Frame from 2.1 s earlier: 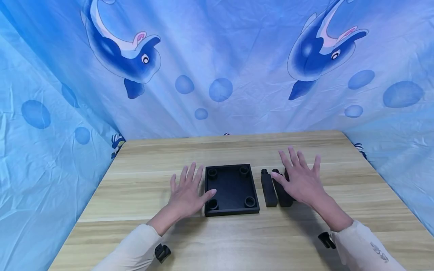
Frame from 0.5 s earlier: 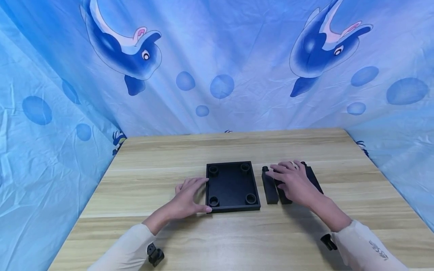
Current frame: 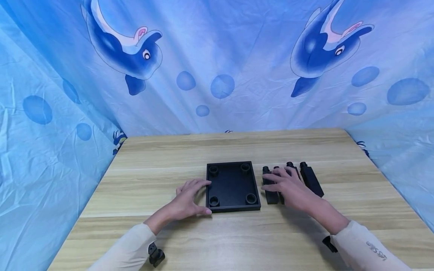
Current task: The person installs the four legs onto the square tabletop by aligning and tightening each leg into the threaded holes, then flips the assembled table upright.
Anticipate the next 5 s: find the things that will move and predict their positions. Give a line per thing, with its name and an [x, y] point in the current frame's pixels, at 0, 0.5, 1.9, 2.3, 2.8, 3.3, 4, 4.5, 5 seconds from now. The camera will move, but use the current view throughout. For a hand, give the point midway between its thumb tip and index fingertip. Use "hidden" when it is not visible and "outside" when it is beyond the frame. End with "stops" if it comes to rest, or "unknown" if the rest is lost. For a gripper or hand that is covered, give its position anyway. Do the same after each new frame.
black square table leg: [270, 187] [269, 186] [267, 184] [266, 180] [265, 170] [264, 160] [254, 158] [247, 158] [239, 157]
right hand: [273, 191] [271, 196] [266, 186] [267, 180] [264, 170] [263, 156] [255, 152] [247, 151] [237, 150]

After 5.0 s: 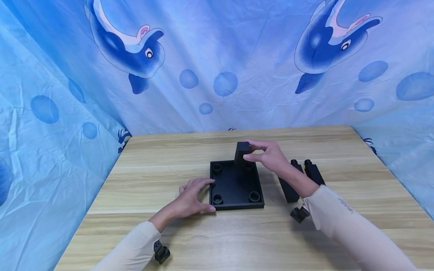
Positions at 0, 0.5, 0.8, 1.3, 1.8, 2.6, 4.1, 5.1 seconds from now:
black square table leg: [241, 155] [234, 155] [228, 155] [219, 156] [217, 157] stops
right hand: [240, 148] [232, 148] [225, 148] [216, 148] [213, 149] stops

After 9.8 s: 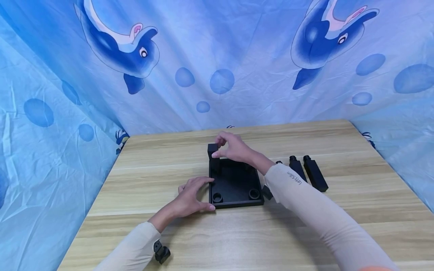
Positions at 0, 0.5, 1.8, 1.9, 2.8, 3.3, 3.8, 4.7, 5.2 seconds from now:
black square table leg: [279, 163] [279, 163] [279, 163] [279, 163] [279, 163] [279, 163] [279, 163] [288, 181] [290, 182]
right hand: [209, 150] [205, 149] [220, 147] [224, 148] [250, 154] [262, 160] [273, 167] [291, 187] [293, 193]

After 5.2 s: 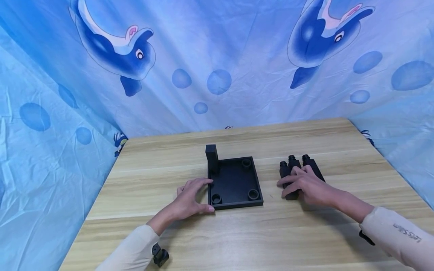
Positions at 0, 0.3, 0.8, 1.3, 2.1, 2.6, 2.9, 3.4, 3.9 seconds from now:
black square table leg: [288, 181] [288, 181] [283, 180] [277, 174] [274, 163] [262, 156] [256, 154] [249, 152] [246, 153]
right hand: [291, 192] [289, 192] [283, 189] [274, 174] [272, 156] [259, 149] [254, 147] [246, 143] [243, 144]

